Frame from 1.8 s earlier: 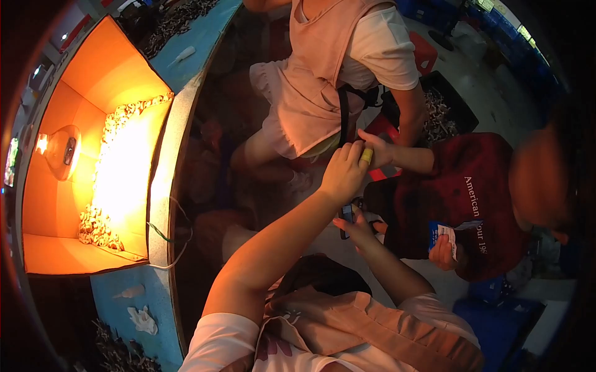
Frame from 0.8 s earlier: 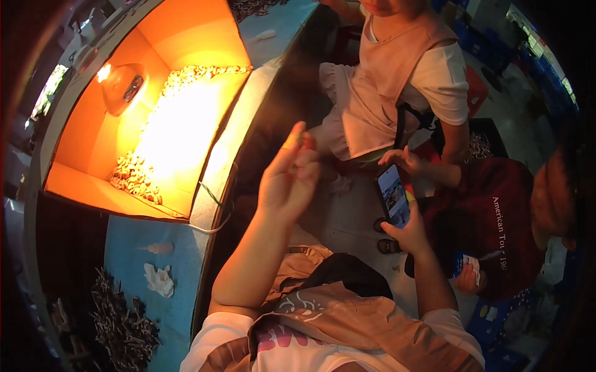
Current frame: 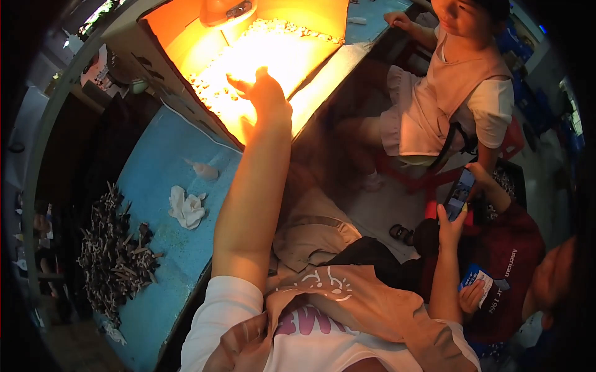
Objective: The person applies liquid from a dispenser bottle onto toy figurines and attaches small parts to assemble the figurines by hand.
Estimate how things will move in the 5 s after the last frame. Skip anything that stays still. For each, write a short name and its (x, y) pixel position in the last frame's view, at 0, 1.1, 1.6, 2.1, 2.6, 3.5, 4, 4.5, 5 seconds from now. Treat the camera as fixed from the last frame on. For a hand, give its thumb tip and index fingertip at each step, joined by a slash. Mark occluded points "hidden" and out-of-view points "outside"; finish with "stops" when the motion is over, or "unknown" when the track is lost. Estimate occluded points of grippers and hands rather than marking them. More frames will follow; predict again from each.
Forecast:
black smartphone: (460, 193) (544, 251) hidden hidden hidden hidden hidden hidden hidden
red plastic stool: (447, 214) (433, 214) (432, 219) (420, 231) (387, 213) hidden hidden hidden hidden
black crate of figurines: (503, 188) (491, 219) (490, 228) (485, 239) (451, 225) (406, 186) stops
translucent glue bottle with long nozzle: (206, 171) (206, 171) (206, 171) (206, 171) (206, 171) (206, 171) (206, 171) (207, 180) (210, 183)
left hand: (258, 68)/(228, 82) (281, 214)/(278, 195) (269, 226)/(268, 212) unknown
right hand: (439, 206)/(455, 198) (436, 235)/(439, 230) (426, 241)/(429, 238) (416, 261)/(418, 247) (383, 239)/(388, 231) (318, 181)/(319, 169) (260, 191)/(247, 168) (220, 184)/(216, 173) (220, 193)/(212, 175)

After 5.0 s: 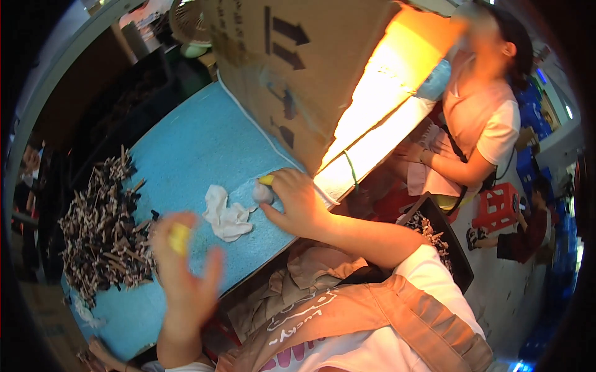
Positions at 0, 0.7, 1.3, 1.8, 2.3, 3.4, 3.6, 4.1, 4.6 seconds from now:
translucent glue bottle with long nozzle: (264, 193) (257, 194) (257, 194) (257, 194) (257, 194) (257, 194) (258, 195) (305, 231) (333, 278)
brown toy figurine with sword: (165, 219) (171, 228) (171, 228) (171, 228) (171, 228) (171, 228) (175, 223) (224, 235) (263, 241)
left hand: (220, 255)/(201, 222) outside (437, 346)/(464, 332) outside outside (172, 237)/(152, 219) (180, 229)/(165, 213) (220, 239)/(224, 218) (276, 247)/(257, 231)
right hand: (267, 205)/(266, 183) (349, 243)/(350, 219) (368, 255)/(359, 237) (338, 277)/(333, 269) (305, 277)/(299, 271) (272, 204)/(272, 170) (262, 201)/(257, 181) (314, 253)/(321, 198) (342, 293)/(351, 275)

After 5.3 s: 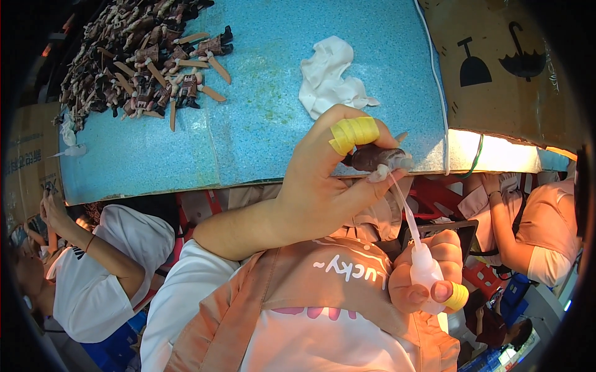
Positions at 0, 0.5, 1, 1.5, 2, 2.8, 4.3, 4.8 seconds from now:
translucent glue bottle with long nozzle: (426, 274) (426, 275) (431, 272) (429, 273) (432, 158) (401, 93) stops
brown toy figurine with sword: (376, 160) (376, 161) (379, 165) (377, 162) (339, 145) (340, 139) (352, 146) (403, 161)
left hand: (380, 176)/(385, 143) (379, 176)/(386, 148) (378, 178)/(390, 149) (389, 180)/(383, 143) (354, 165)/(342, 125) (339, 149)/(329, 111) (345, 154)/(344, 117) (391, 159)/(391, 119)
right hand: (413, 290)/(433, 285) (411, 306)/(426, 284) (418, 286)/(434, 283) (414, 285)/(431, 285) (419, 171)/(430, 150) (509, 169)/(515, 164) (518, 167)/(534, 160) (487, 151)/(512, 157)

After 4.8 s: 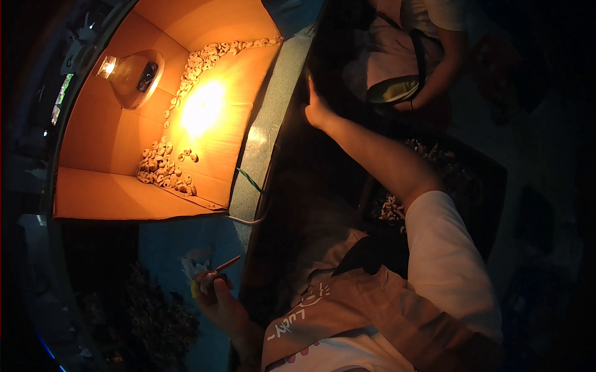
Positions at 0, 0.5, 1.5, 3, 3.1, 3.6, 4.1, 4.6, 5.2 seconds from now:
brown toy figurine with sword: (210, 280) (218, 283) (220, 296) (230, 273) (231, 275) (233, 279) (228, 278) (229, 284) (237, 283)
small beige figurine part: hidden hidden hidden (227, 252) (227, 253) (227, 273) (227, 273) (234, 284) (242, 287)
left hand: (216, 279)/(200, 271) (229, 283)/(208, 275) (226, 295)/(214, 286) (238, 282)/(221, 264) (239, 283)/(222, 266) (243, 286)/(223, 269) (239, 285)/(217, 268) (235, 296)/(220, 276) (241, 289)/(225, 276)
right hand: (305, 102)/(311, 67) (293, 163)/(279, 140) (186, 151)/(185, 143) (229, 254)/(223, 243) (227, 257)/(224, 245) (237, 281)/(223, 273) (239, 282)/(226, 278) (242, 282)/(227, 287) (245, 279)/(232, 274)

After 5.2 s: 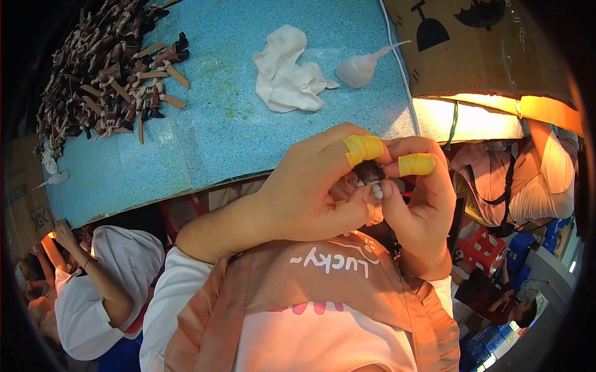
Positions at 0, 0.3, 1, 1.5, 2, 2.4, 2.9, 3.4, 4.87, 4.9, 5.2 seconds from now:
translucent glue bottle with long nozzle: (358, 70) (358, 70) (358, 70) (358, 70) (358, 70) (358, 70) (358, 70) (358, 70) (415, 250) (414, 250) (408, 245)
brown toy figurine with sword: (370, 177) (375, 170) (377, 167) (375, 177) (374, 177) (375, 167) (369, 158) hidden hidden hidden hidden
brown toy figurine with sword: (171, 54) (171, 54) (171, 54) (171, 54) (171, 54) (171, 54) (171, 54) hidden (321, 126) stops
small beige figurine part: (376, 191) (387, 152) (385, 150) (381, 152) (380, 152) (379, 140) (373, 131) hidden hidden hidden hidden
left hand: (363, 188)/(382, 158) (374, 166)/(382, 145) (371, 191)/(384, 128) (368, 219)/(375, 139) unknown
right hand: (382, 185)/(391, 169) (371, 195)/(399, 148) (356, 209)/(384, 138) (364, 217)/(387, 145) (363, 217)/(388, 147) (376, 220)/(387, 130) (362, 205)/(388, 127) (342, 137)/(356, 86) (405, 266)/(426, 250) (407, 266)/(426, 251) (395, 255)/(420, 247)

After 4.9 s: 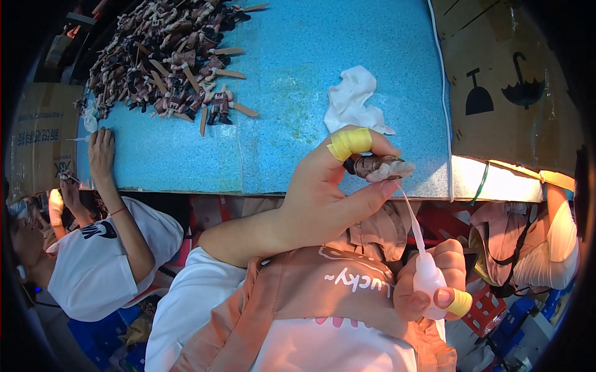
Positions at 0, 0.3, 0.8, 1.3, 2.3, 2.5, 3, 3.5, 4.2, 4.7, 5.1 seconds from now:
translucent glue bottle with long nozzle: (430, 283) (426, 277) (427, 277) (432, 273) (456, 241) (425, 156) (413, 127) stops
brown toy figurine with sword: (377, 167) (379, 166) (378, 165) (376, 163) (377, 157) (354, 145) (349, 134) (381, 169) (409, 199) (414, 209) (417, 217)
small beige figurine part: hidden hidden hidden hidden hidden hidden hidden hidden (435, 202) (430, 215) (430, 222)
left hand: (386, 191)/(392, 152) (383, 187)/(390, 154) (380, 185)/(386, 153) (377, 184)/(380, 148) (390, 183)/(391, 145) (351, 165)/(342, 127) (335, 144)/(330, 104) (366, 184)/(372, 149) (398, 219)/(411, 188) (400, 225)/(419, 192) (399, 232)/(420, 201)
right hand: (420, 298)/(438, 288) (412, 287)/(434, 283) (410, 288)/(429, 288) (415, 284)/(438, 284) (435, 249)/(460, 219) (408, 165)/(425, 146) (504, 148)/(518, 148) (510, 128)/(514, 120) (424, 211)/(446, 202) (409, 226)/(438, 221) (414, 231)/(431, 234)

